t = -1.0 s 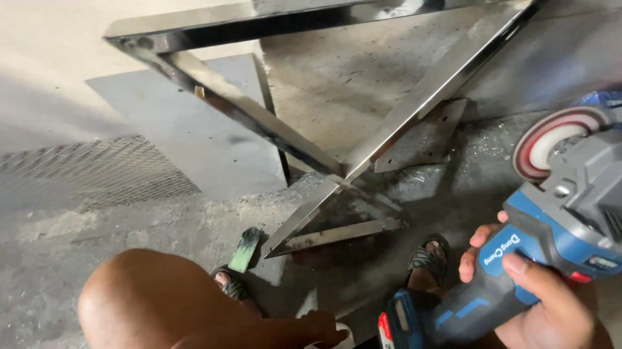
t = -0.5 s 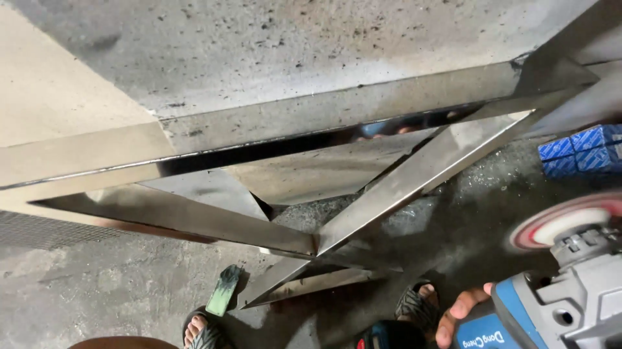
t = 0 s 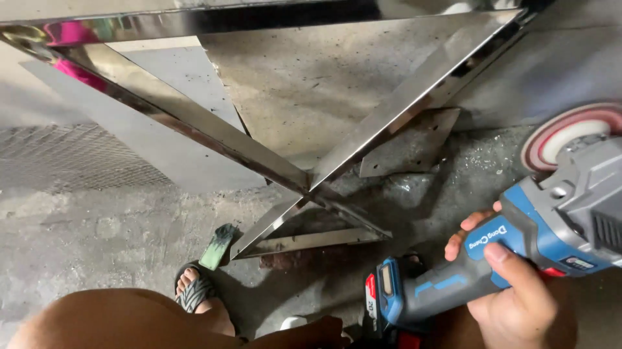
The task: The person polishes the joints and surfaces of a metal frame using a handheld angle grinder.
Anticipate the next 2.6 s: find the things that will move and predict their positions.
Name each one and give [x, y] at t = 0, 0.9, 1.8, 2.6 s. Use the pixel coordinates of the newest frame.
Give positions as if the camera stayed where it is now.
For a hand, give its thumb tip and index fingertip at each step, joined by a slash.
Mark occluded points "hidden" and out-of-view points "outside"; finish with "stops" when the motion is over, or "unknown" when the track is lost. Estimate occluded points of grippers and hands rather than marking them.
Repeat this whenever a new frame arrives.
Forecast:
blue cordless angle grinder: [520, 233] [508, 233] [460, 266] [410, 275]
green polishing compound bar: [218, 247] [225, 221] [209, 246] [292, 275]
left hand: outside/[338, 348] [233, 249]/[217, 229] [206, 269]/[199, 271] [315, 270]/[318, 273]
right hand: [499, 254]/[496, 204] [505, 253]/[487, 216] [458, 293]/[433, 268] [406, 281]/[389, 282]

